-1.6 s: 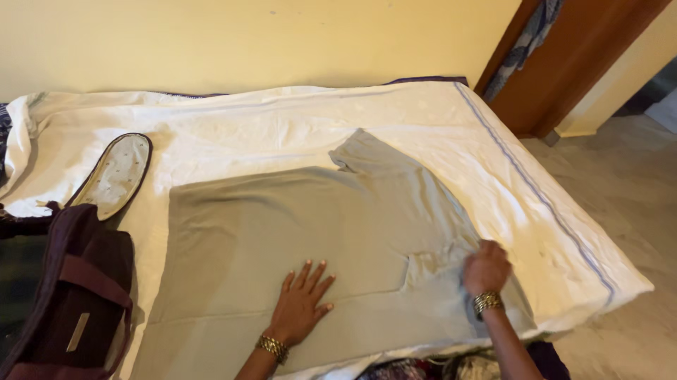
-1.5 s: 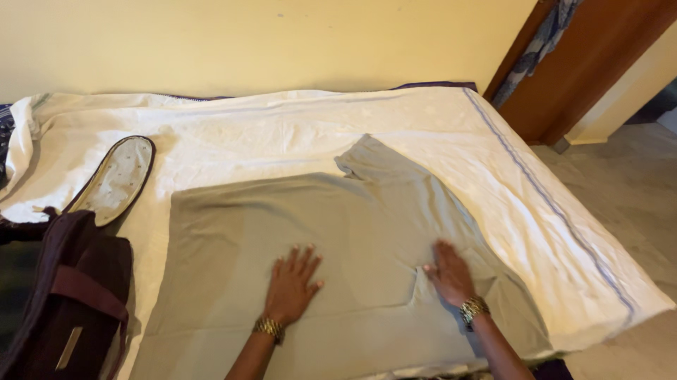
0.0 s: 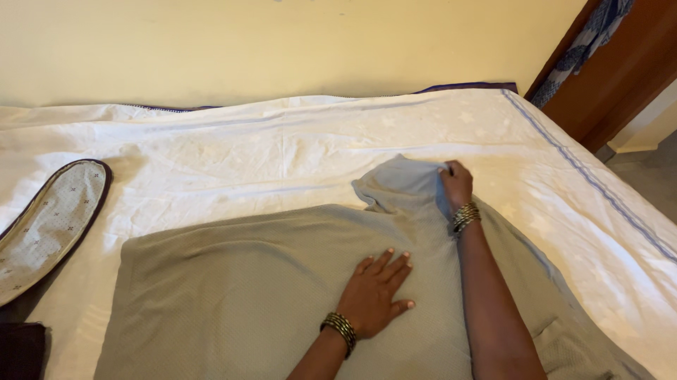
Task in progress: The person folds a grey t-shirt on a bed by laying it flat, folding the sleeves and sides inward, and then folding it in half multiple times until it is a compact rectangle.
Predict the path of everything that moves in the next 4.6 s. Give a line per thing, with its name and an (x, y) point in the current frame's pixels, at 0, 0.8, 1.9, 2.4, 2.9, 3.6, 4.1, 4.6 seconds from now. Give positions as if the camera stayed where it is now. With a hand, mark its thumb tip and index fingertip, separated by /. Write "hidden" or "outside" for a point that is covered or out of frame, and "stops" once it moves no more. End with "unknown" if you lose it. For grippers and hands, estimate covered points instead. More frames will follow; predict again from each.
grey t-shirt: (344, 296) (346, 297) (342, 288) (341, 281) (344, 284) (340, 286) (343, 291) (343, 283)
left hand: (414, 303)/(408, 264) (183, 242)/(133, 240) (155, 223)/(149, 218) (404, 277)/(402, 238) (192, 205)/(152, 191) (258, 205)/(233, 180) (374, 263)/(368, 226) (214, 205)/(189, 192)
right hand: (441, 169)/(442, 166) (394, 193)/(394, 173) (450, 157)/(454, 155) (445, 156)/(448, 155) (365, 189)/(365, 191) (346, 200)/(348, 196) (345, 187)/(349, 188) (344, 185)/(349, 187)

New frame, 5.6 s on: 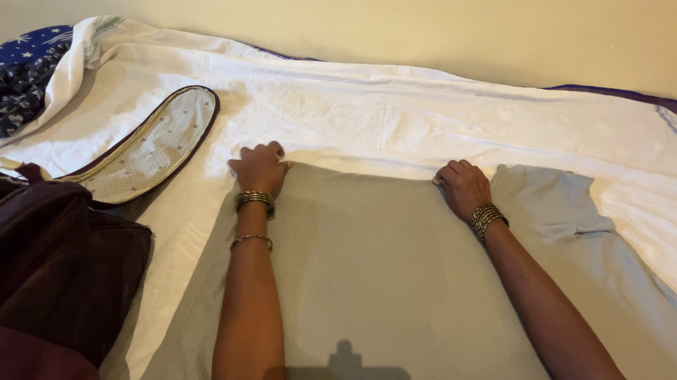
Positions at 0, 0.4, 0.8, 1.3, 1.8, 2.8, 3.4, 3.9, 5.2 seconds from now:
grey t-shirt: (402, 280) (403, 280) (401, 273) (403, 275) (407, 275) (409, 277) (410, 277) (393, 282) (387, 279)
left hand: (288, 164)/(279, 160) (257, 166)/(253, 166) (250, 133)/(241, 133) (251, 145)/(247, 150) (391, 165)/(376, 151) (264, 186)/(261, 168) (249, 164)/(238, 165) (241, 157)/(233, 155) (242, 155)/(230, 160)
right hand: (435, 179)/(442, 182) (436, 180)/(442, 183) (446, 171)/(449, 175) (442, 174)/(447, 175) (437, 176)/(444, 176) (438, 177)/(446, 179) (299, 289)/(283, 243) (284, 197)/(285, 169) (264, 212)/(264, 179)

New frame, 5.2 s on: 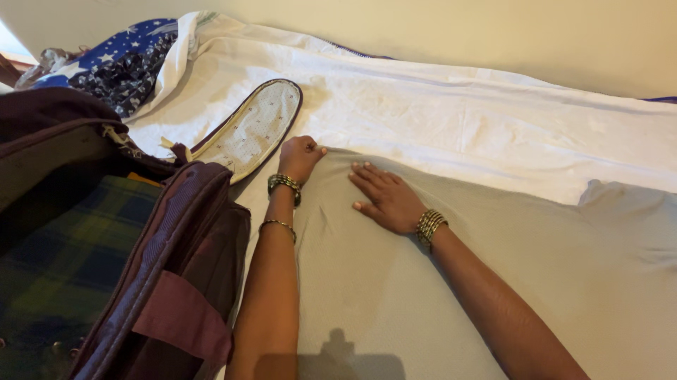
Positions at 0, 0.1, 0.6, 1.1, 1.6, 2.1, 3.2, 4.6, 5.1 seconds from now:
grey t-shirt: (465, 285) (464, 285) (464, 283) (468, 287) (465, 305) (457, 298) outside outside (442, 351)
left hand: (326, 151)/(313, 154) (325, 150)/(316, 153) (317, 148)/(307, 152) (375, 188)/(371, 178) (384, 203)/(375, 187) (359, 190)/(346, 167) (272, 244)/(278, 245) (276, 323)/(270, 307) outside
right hand: (350, 207)/(349, 176) (354, 205)/(353, 174) (351, 202)/(351, 174) (366, 205)/(358, 180) (426, 215)/(427, 190) (621, 227)/(651, 195) outside outside outside

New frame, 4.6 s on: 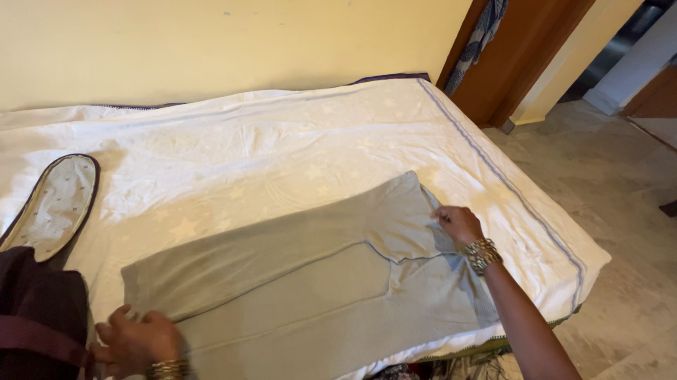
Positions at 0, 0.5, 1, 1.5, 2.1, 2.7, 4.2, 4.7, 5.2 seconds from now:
left hand: (148, 320)/(137, 313) (359, 312)/(357, 284) (360, 312)/(358, 286) (359, 310)/(357, 286) (358, 311)/(356, 287) (360, 307)/(363, 287) (277, 277)/(255, 257) (277, 277)/(255, 257) (283, 282)/(261, 256)
right hand: (438, 221)/(433, 218) (413, 178)/(420, 178) (413, 189)/(426, 173) (427, 213)/(437, 190) (431, 230)/(423, 220) (448, 250)/(445, 241) (428, 190)/(420, 183) (427, 193)/(424, 181) (424, 189)/(439, 178)

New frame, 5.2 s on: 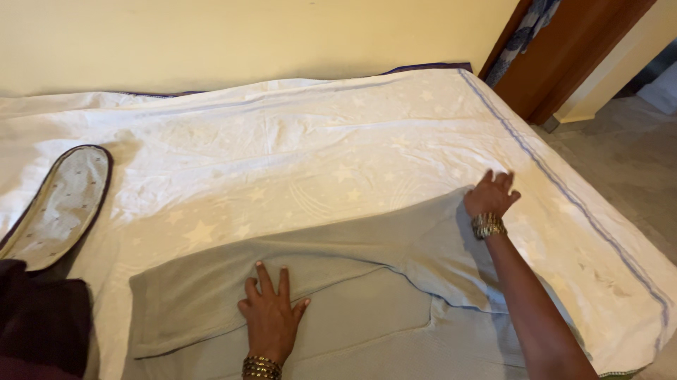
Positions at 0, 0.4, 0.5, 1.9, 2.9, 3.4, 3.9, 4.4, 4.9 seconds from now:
grey t-shirt: (344, 296) (341, 303) (339, 307) (348, 313) (329, 312) (327, 311) (330, 314) (324, 300) (330, 296)
left hand: (306, 298)/(283, 266) (279, 300)/(283, 285) (271, 303)/(277, 289) (160, 320)/(160, 316) (153, 323)/(141, 320) unknown
right hand: (466, 194)/(484, 181) (430, 220)/(445, 200) (414, 244)/(422, 222) (494, 253)/(489, 244) (512, 307)/(526, 314) (532, 297)/(528, 294) (507, 275)/(498, 264) (476, 260)/(487, 251) (470, 228)/(474, 217)

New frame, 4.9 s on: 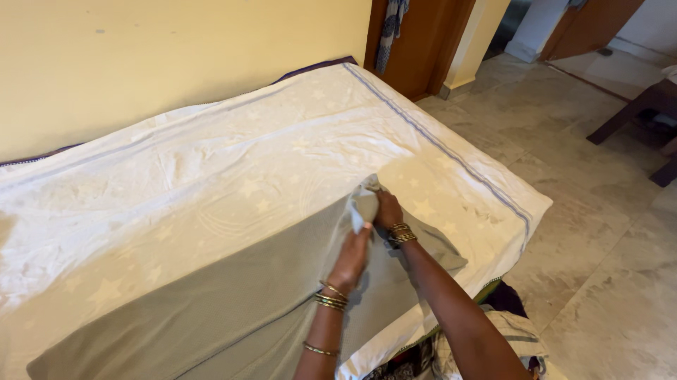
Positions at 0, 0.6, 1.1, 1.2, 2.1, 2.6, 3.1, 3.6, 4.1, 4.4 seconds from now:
grey t-shirt: (254, 306) (244, 314) (247, 313) (247, 314) (246, 313) (239, 317) (245, 311) (249, 318) (248, 322) (244, 322)
left hand: (365, 223)/(367, 232) (402, 262)/(387, 240) (361, 282)/(357, 269) (357, 269)/(353, 261) (345, 247)/(336, 241) (335, 252)/(330, 244) (353, 293)/(349, 274) (316, 317)/(296, 291) (324, 319)/(327, 289) (335, 307)/(336, 298)
right hand: (370, 205)/(372, 195) (407, 248)/(401, 230) (386, 270)/(383, 243) (379, 278)/(371, 256) (361, 189)/(342, 187) (373, 208)/(359, 203) (387, 240)/(395, 231) (392, 210)/(390, 200) (396, 234)/(390, 220) (384, 299)/(378, 272)

